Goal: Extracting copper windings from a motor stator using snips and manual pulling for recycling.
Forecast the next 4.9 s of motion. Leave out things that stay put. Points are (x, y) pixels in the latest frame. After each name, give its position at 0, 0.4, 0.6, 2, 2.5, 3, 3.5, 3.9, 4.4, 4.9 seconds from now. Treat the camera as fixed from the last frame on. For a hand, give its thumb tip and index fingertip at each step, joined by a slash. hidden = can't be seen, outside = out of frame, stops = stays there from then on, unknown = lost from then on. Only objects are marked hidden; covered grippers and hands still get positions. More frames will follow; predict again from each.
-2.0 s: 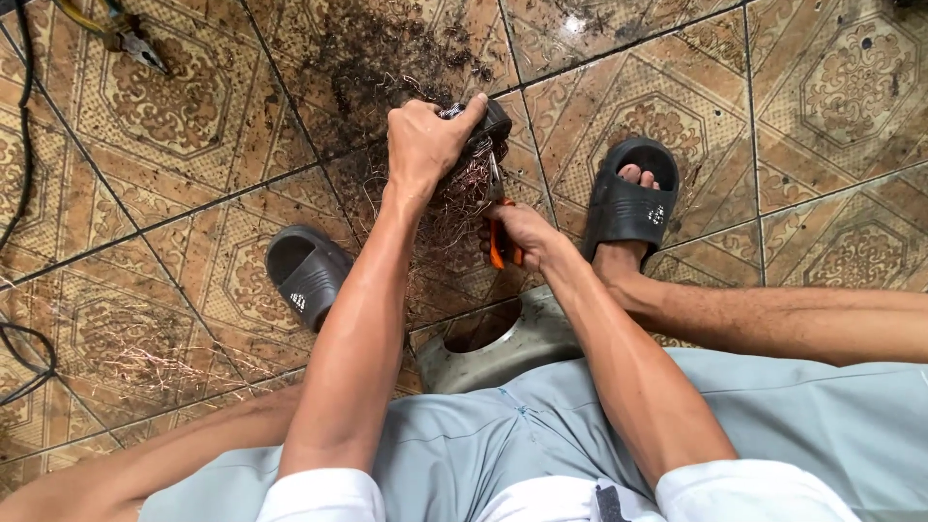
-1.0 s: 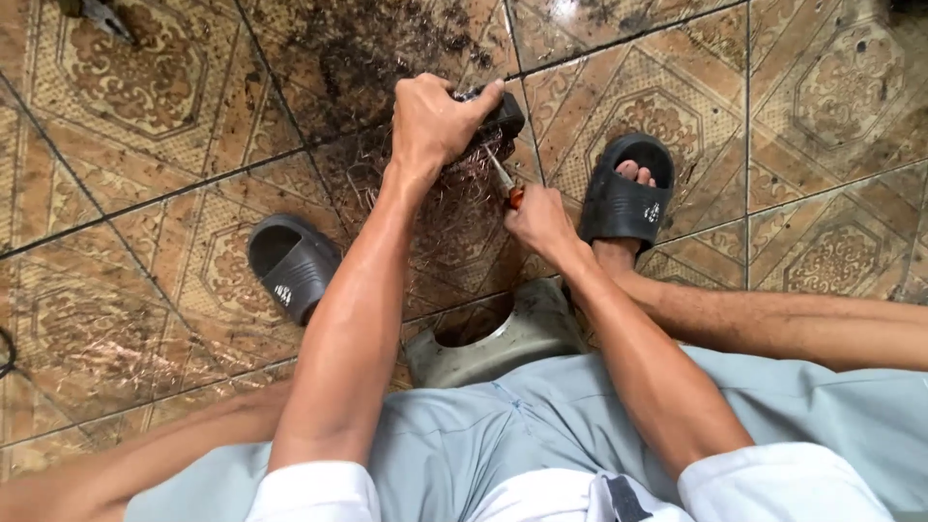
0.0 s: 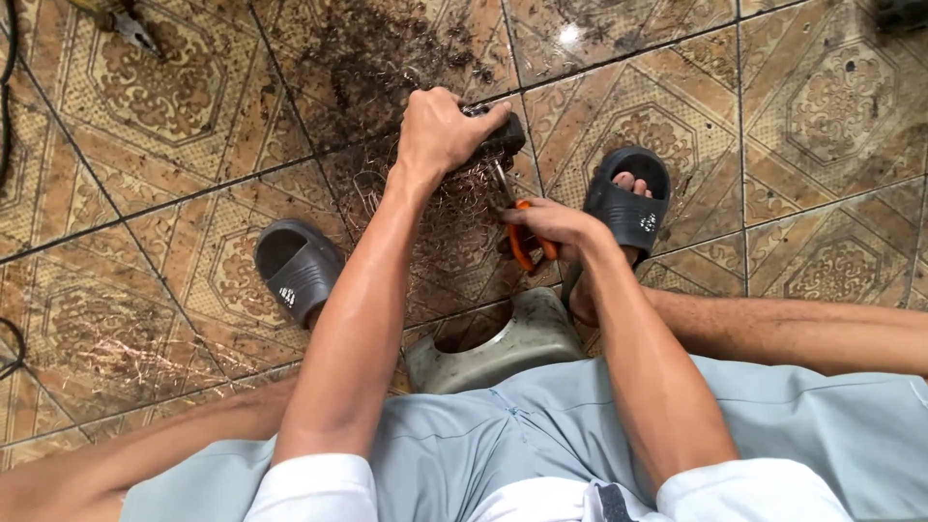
motor stator with copper windings: (489, 138) (491, 140) (497, 140) (468, 129) (467, 132) (470, 129) (481, 117) (483, 119) (472, 127) (471, 127)
left hand: (503, 105)/(459, 139) (507, 110)/(467, 139) (509, 112)/(474, 142) (472, 94)/(439, 131) (468, 97)/(439, 121) (471, 95)/(446, 122) (490, 77)/(445, 118) (496, 83)/(451, 122) (469, 93)/(424, 130) (468, 94)/(430, 131)
right hand: (507, 214)/(511, 224) (508, 205)/(507, 205) (507, 215)/(506, 218) (508, 217)/(511, 218) (499, 214)/(506, 220) (504, 212)/(506, 216) (501, 213)/(515, 231) (502, 210)/(507, 223) (498, 217)/(509, 232) (504, 219)/(520, 231)

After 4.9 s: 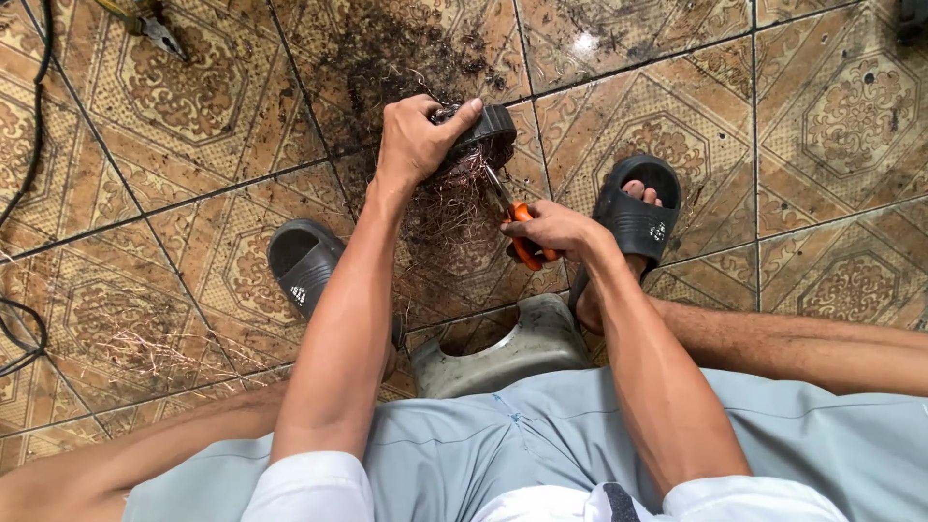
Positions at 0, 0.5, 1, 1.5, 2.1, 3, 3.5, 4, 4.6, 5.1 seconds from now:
motor stator with copper windings: (477, 138) (478, 145) (478, 147) (486, 140) (475, 149) (483, 154) (502, 174) (497, 164) (484, 172) (470, 172)
orange-handled snips: (519, 219) (525, 211) (523, 211) (497, 210) (515, 212) (539, 226) (582, 151) (548, 183) (545, 194) (534, 184)
left hand: (476, 105)/(437, 141) (479, 118)/(438, 150) (477, 120)/(445, 146) (487, 109)/(452, 147) (477, 119)/(446, 146) (500, 119)/(462, 149) (521, 206)/(490, 184) (522, 199)/(498, 149) (461, 120)/(447, 101) (447, 121)/(435, 98)
right hand: (508, 229)/(524, 242) (524, 223)/(529, 226) (520, 217)/(525, 222) (490, 241)/(500, 242) (516, 233)/(517, 234) (538, 245)/(549, 250) (562, 163)/(566, 155) (527, 189)/(536, 194) (524, 191)/(531, 206) (527, 190)/(546, 206)

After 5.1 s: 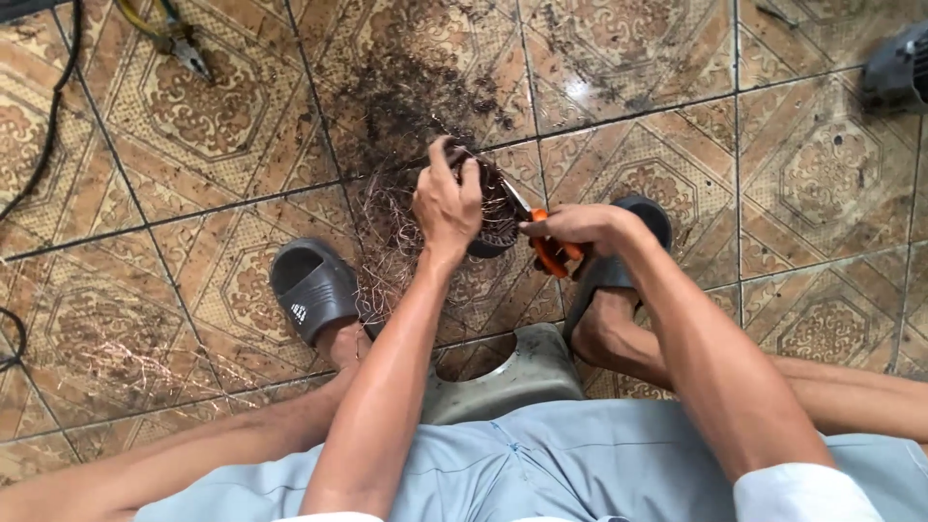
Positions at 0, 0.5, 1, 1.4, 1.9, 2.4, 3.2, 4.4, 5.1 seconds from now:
motor stator with copper windings: (484, 210) (488, 209) (491, 209) (495, 208) (496, 213) (495, 213) (498, 214) (525, 264) (526, 262)
orange-handled snips: (538, 222) (542, 217) (539, 219) (541, 223) (543, 220) (540, 223) (538, 227) (591, 248) (579, 253)
left hand: (467, 161)/(455, 138) (469, 170)/(461, 142) (475, 169)/(466, 140) (477, 175)/(465, 142) (487, 185)/(472, 146) (482, 193)/(469, 152) (493, 196)/(482, 154) (563, 209)/(547, 173) (559, 206)/(545, 169)
right hand: (532, 227)/(548, 243) (533, 224)/(545, 236) (528, 230)/(541, 242) (535, 219)/(546, 243) (540, 213)/(548, 235) (547, 207)/(549, 230) (528, 240)/(538, 253) (612, 265)/(620, 251) (587, 267)/(602, 277)

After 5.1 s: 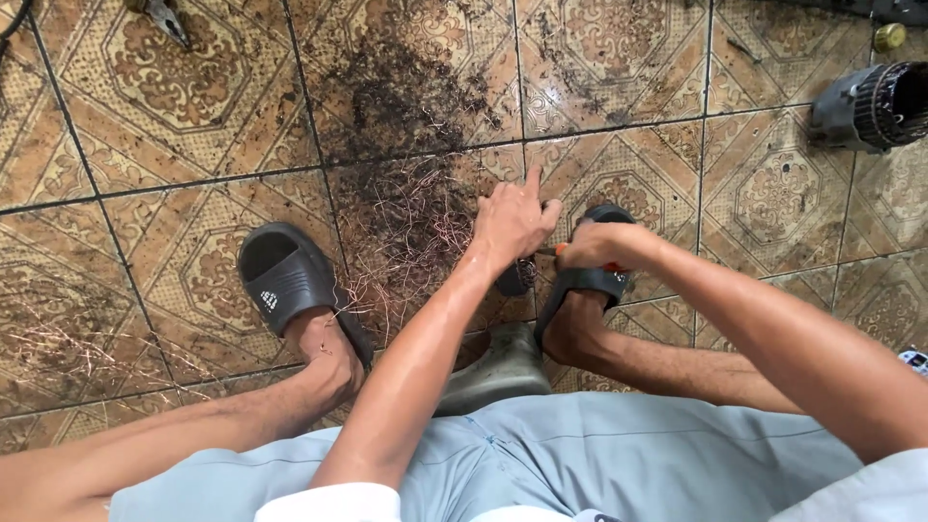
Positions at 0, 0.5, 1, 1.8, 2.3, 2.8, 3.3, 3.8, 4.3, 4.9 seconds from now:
motor stator with copper windings: (516, 258) (521, 245) (521, 243) (522, 241) (518, 241) (519, 241) (519, 239) (514, 245) (516, 241) (524, 232)
left hand: (554, 204)/(538, 168) (540, 199)/(518, 190) (523, 211)/(514, 200) (540, 285)/(525, 187) (533, 283)/(518, 191) (539, 279)/(519, 191) (534, 280)/(513, 193) (529, 289)/(513, 198) (530, 282)/(511, 194) (552, 266)/(509, 188)
right hand: (571, 266)/(584, 277) (599, 223)/(585, 235) (580, 234)/(602, 237) (584, 254)/(589, 242) (589, 250)/(593, 240) (582, 268)/(587, 256) (585, 249)/(588, 242) (590, 246)/(589, 233) (591, 253)/(595, 229) (576, 237)/(583, 218)

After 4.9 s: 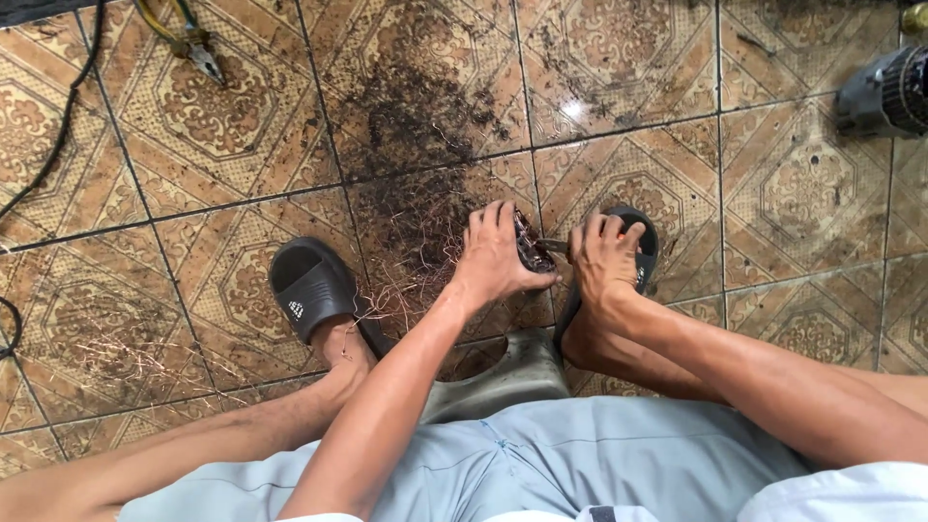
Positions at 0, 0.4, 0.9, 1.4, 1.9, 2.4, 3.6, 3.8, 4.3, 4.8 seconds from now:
motor stator with copper windings: (528, 246) (528, 242) (527, 241) (522, 242) (495, 242) (484, 234) (468, 232) (465, 231) (507, 224) (508, 226)
orange-handled snips: (568, 248) (553, 248) (562, 243) (571, 245) (578, 217) (578, 220) (561, 218) (562, 219) (565, 202) (546, 221)
left hand: (555, 280)/(512, 203) (565, 272)/(509, 193) (552, 278)/(506, 195) (547, 280)/(507, 193) (504, 276)/(474, 197) (486, 254)/(461, 186) (444, 230)/(454, 188) (438, 224)/(453, 181) (526, 220)/(481, 181) (486, 189)/(470, 207)
right hand: (588, 247)/(595, 228) (573, 247)/(583, 238) (587, 234)/(591, 237) (594, 244)/(595, 234) (595, 238)/(603, 213) (595, 242)/(601, 212) (577, 235)/(580, 213) (576, 238)/(582, 213) (570, 223)/(581, 205) (514, 260)/(545, 217)

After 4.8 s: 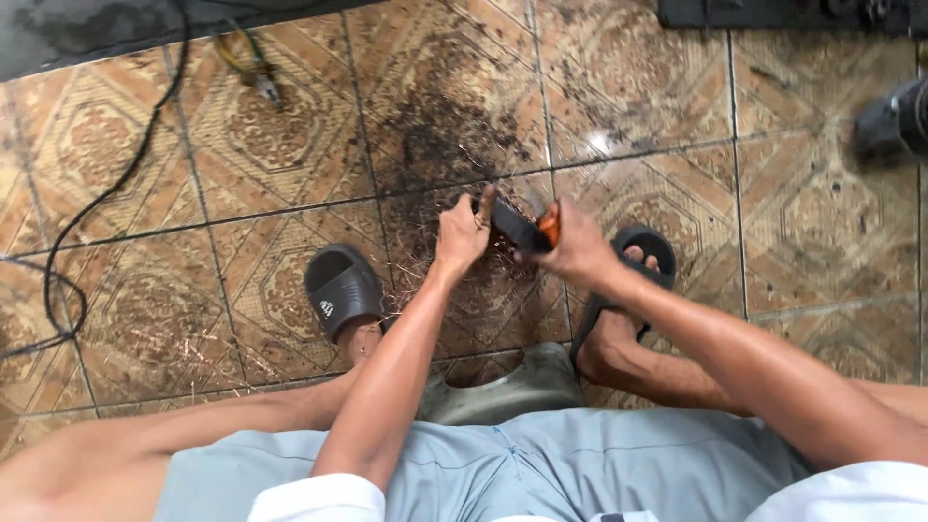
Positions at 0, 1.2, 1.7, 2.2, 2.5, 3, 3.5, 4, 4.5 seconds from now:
motor stator with copper windings: (515, 228) (461, 218) (460, 191) (487, 218) (493, 215) (487, 213) (485, 212) (486, 213) (490, 230)
orange-handled snips: (550, 223) (513, 166) (506, 164) (540, 202) (551, 206) (538, 209) (536, 199) (539, 208) (547, 229)
left hand: (494, 191)/(482, 213) (543, 226)/(539, 224) (621, 263)/(614, 216) (428, 260)/(437, 251) (384, 245)/(381, 201) (445, 193)/(436, 168) (463, 188)/(463, 173) (412, 221)/(428, 214) (452, 228)/(446, 204)
right hand: (518, 258)/(549, 221) (498, 223)/(525, 192) (496, 212)/(510, 195) (520, 222)/(524, 210) (525, 222)/(537, 212) (519, 228)/(530, 217) (514, 219)/(525, 204) (516, 226)/(527, 213) (537, 243)/(543, 230)

